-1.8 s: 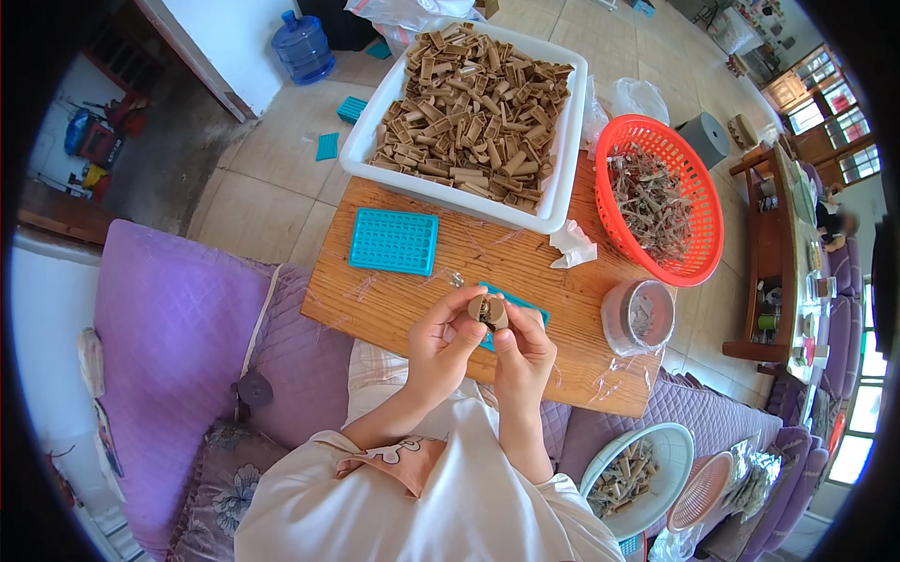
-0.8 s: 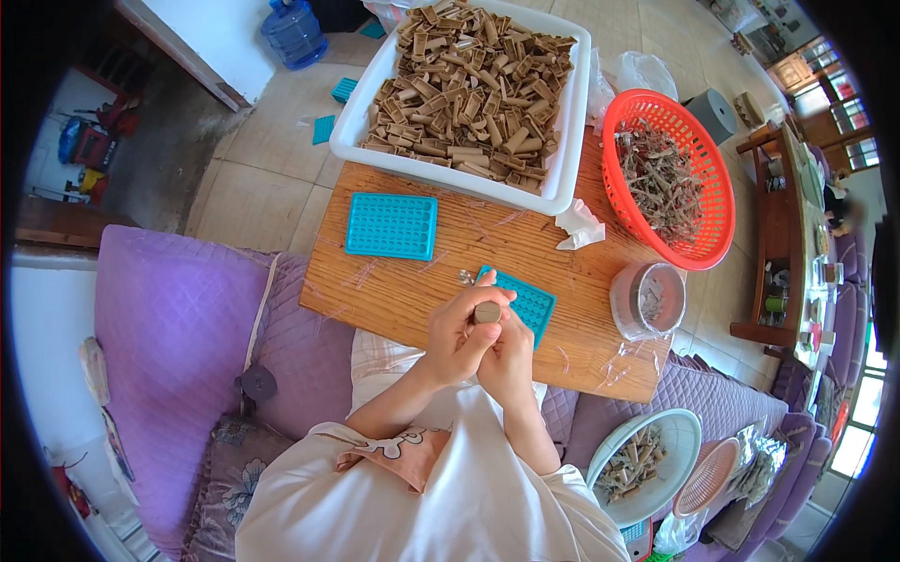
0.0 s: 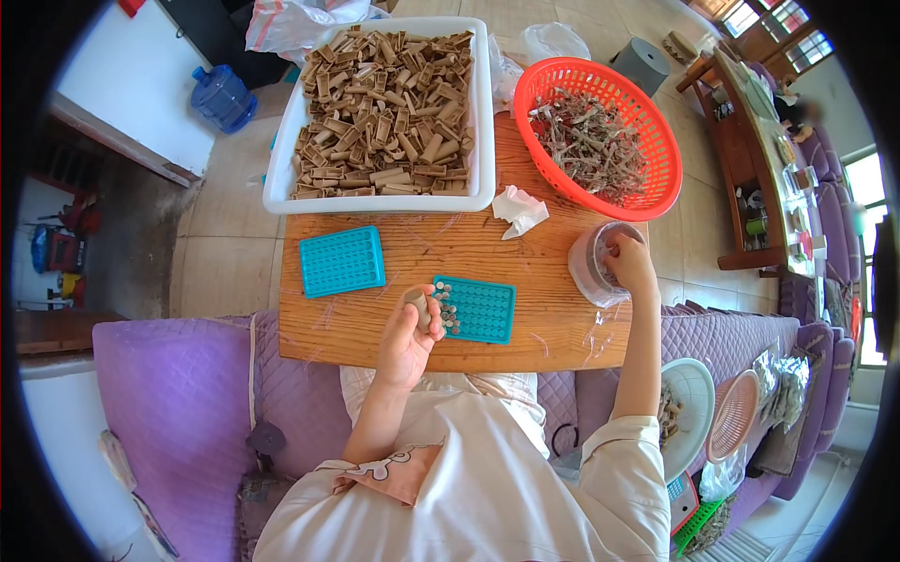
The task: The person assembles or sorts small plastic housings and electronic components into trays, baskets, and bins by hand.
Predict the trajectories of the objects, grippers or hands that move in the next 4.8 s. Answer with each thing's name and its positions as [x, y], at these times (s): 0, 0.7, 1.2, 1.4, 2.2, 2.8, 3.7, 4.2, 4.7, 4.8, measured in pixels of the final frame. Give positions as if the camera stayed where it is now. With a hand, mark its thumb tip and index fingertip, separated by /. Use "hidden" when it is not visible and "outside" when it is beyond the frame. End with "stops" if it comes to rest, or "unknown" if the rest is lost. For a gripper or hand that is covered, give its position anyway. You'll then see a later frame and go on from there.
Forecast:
brown cylindrical plastic housing: [418, 308] [402, 308] [401, 309] [428, 325] [504, 312] [521, 320] [505, 304] [654, 335] hidden hidden
left hand: [405, 303]/[427, 289] [392, 304]/[413, 288] [390, 305]/[412, 292] [407, 315]/[440, 311] [476, 281]/[518, 303] [502, 287]/[523, 321] [497, 277]/[514, 305] [536, 241]/[548, 242] [419, 148]/[417, 144] [409, 149]/[411, 148]
right hand: [609, 258]/[610, 246] [621, 243]/[621, 239] [631, 235]/[631, 229] [609, 242]/[610, 236] [525, 295]/[530, 291] [533, 305]/[541, 308] [523, 296]/[527, 298] [666, 344]/[670, 335] [679, 340]/[691, 333] [672, 288]/[678, 280]

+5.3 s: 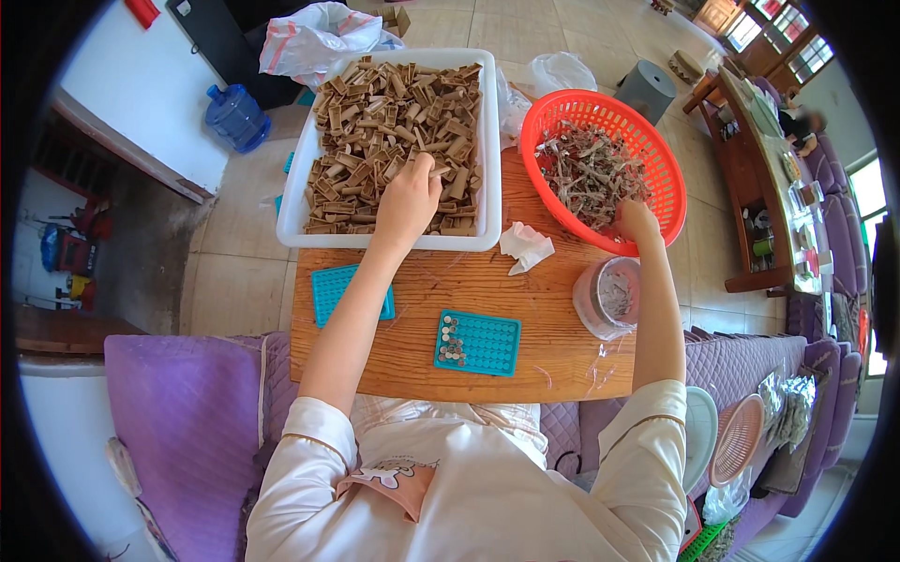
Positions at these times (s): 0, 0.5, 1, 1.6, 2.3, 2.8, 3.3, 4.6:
brown plastic housing half: hidden [409, 161] [399, 166] hidden hidden hidden [442, 341] [446, 342]
small circuit board with wires: hidden [661, 168] [722, 88] [653, 147] [535, 293] [494, 309] [476, 335] [494, 331]
left hand: [435, 178]/[428, 176] [420, 160]/[412, 159] [393, 161]/[386, 149] [404, 163]/[403, 154] [532, 286]/[535, 256] [489, 319]/[494, 300] [471, 342]/[470, 326] [444, 329]/[451, 310]
right hand: [621, 217]/[621, 214] [669, 166]/[674, 164] [737, 92]/[733, 94] [670, 147]/[669, 146] [537, 295]/[543, 296] [500, 322]/[508, 290] [493, 338]/[490, 310] [495, 342]/[504, 325]

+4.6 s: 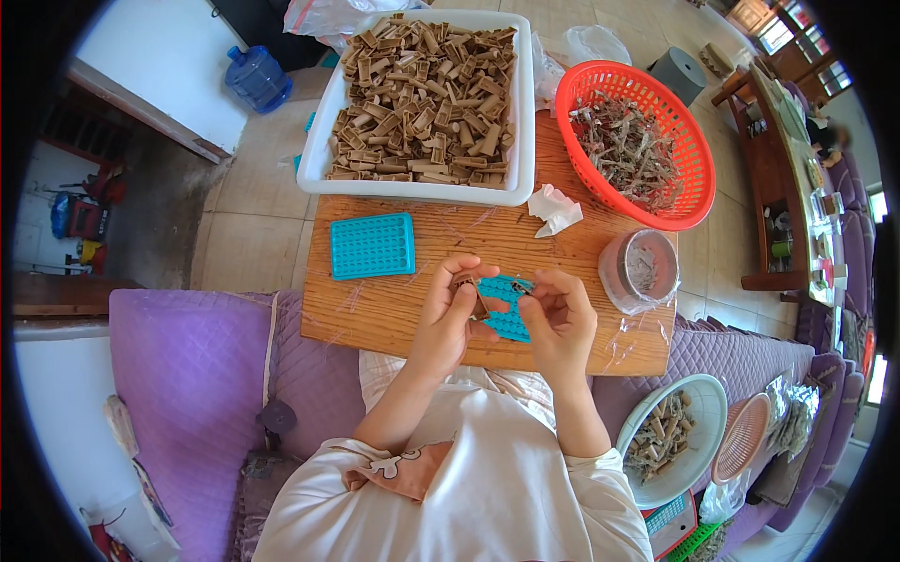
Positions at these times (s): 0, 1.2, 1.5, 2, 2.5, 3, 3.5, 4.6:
brown plastic housing half: [470, 296] [473, 294] [484, 294] [486, 291] [478, 277] [472, 280] [445, 287] [453, 295]
small circuit board with wires: [522, 288] [470, 301] [482, 293] [485, 290] [477, 275] [459, 281] [445, 285] hidden
left hand: [469, 282]/[478, 264] [476, 314]/[476, 274] [474, 296]/[479, 266] [474, 287]/[483, 264] [461, 268]/[479, 251] [474, 284]/[478, 256] [445, 282]/[446, 263] [457, 302]/[463, 281]
right hand: [522, 300]/[533, 282] [486, 316]/[488, 315] [501, 313]/[511, 308] [507, 312]/[516, 305] [506, 300]/[502, 262] [478, 289]/[480, 260] [488, 274]/[489, 260] [470, 306]/[465, 295]

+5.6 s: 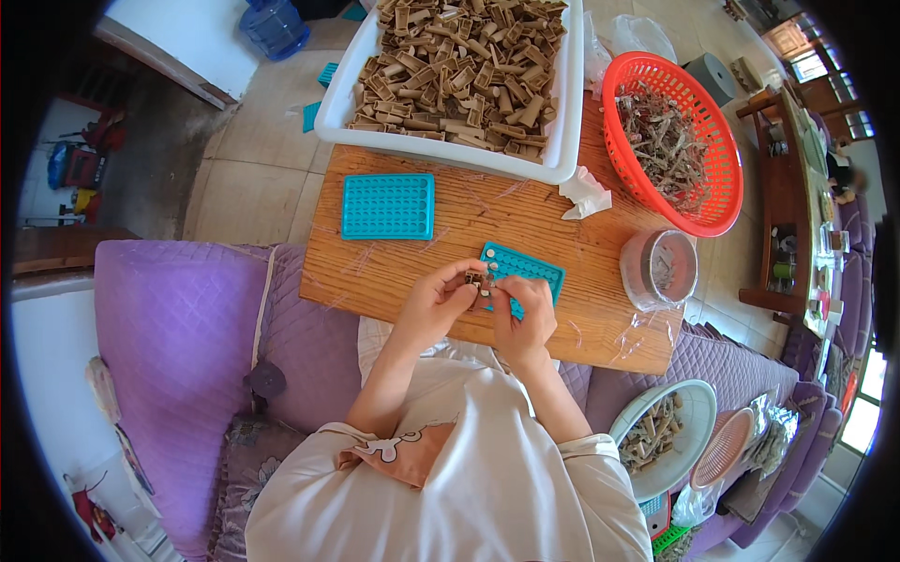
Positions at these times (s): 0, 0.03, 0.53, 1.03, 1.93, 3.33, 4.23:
brown plastic housing half: [475, 281] [477, 282] [463, 280] [467, 283] [493, 309] [417, 278] [468, 271]
left hand: [472, 286]/[483, 265] [474, 288]/[486, 268] [462, 277]/[473, 262] [467, 281]/[477, 265] [493, 320]/[502, 297] [415, 269]/[422, 253] [451, 268]/[458, 237]
right hand: [500, 287]/[508, 280] [497, 288]/[506, 282] [516, 286]/[522, 275] [506, 295]/[509, 281] [506, 316]/[512, 302] [472, 62]/[473, 62] [565, 208]/[574, 193]

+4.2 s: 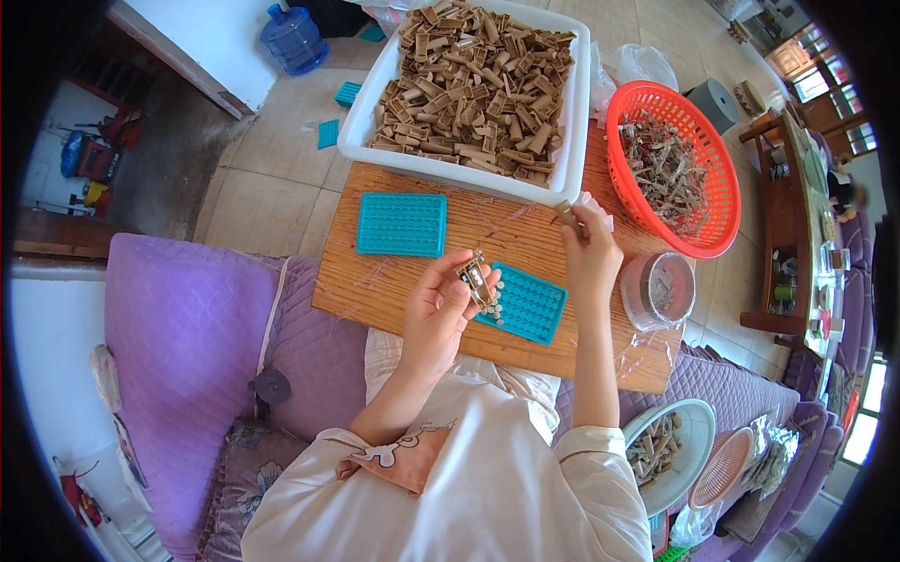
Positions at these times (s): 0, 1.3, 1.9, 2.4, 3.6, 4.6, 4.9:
brown plastic housing half: [477, 285] [493, 307] [525, 309] [518, 301] [521, 312] [503, 325] [500, 322]
brown plastic housing half: [570, 218] [493, 297] [525, 300] hidden hidden hidden hidden
small clear plastic piece: hidden hidden hidden hidden [547, 309] [524, 310] [517, 311]
left hand: [461, 281]/[468, 254] [503, 312]/[503, 285] [523, 309]/[540, 296] [505, 293]/[523, 275] [507, 288]/[533, 292] [503, 311]/[517, 301] [494, 304]/[514, 297]
right hand: [568, 230]/[576, 216] [486, 327]/[493, 307] [523, 327]/[513, 317] [669, 284]/[668, 274] [566, 307]/[575, 301] [524, 326]/[528, 316] [525, 322]/[528, 306]

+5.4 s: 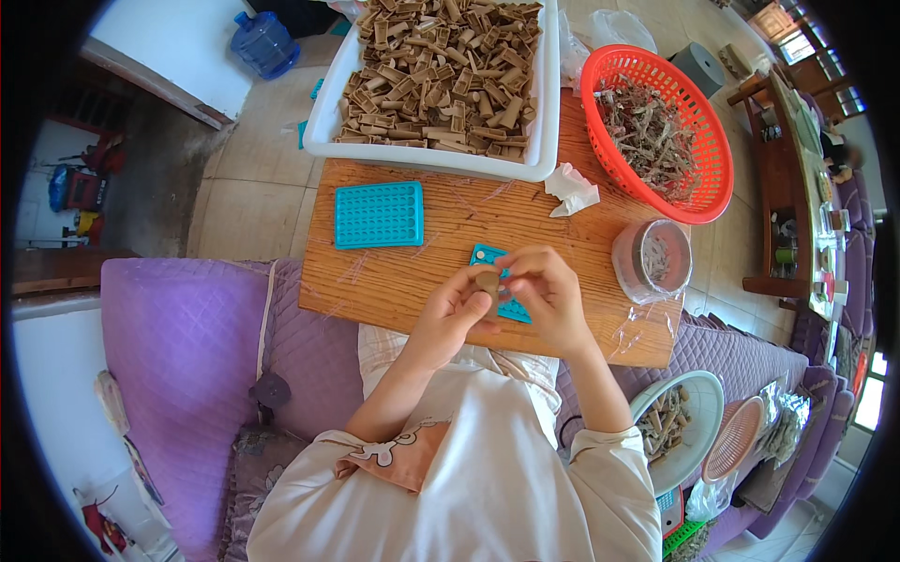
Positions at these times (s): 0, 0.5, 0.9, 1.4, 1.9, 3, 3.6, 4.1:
brown plastic housing half: [487, 291] [505, 302] [503, 331] hidden hidden hidden hidden hidden
brown plastic housing half: hidden hidden hidden hidden hidden [447, 85] [466, 173] [488, 291]
small circuit board with wires: hidden hidden hidden hidden hidden [638, 96] [608, 163] [540, 289]
left hand: [489, 294]/[496, 271] [519, 318]/[500, 290] [518, 337]/[487, 329] [488, 144]/[482, 142] [466, 116]/[451, 105] [462, 82]/[450, 76] [520, 205]/[534, 196] [530, 294]/[532, 269]
right hand: [509, 285]/[515, 264] [516, 311]/[518, 284] [519, 339]/[514, 312] [671, 402]/[668, 394] [717, 307]/[720, 295] [651, 84]/[647, 84] [560, 269]/[557, 239] [548, 294]/[555, 262]

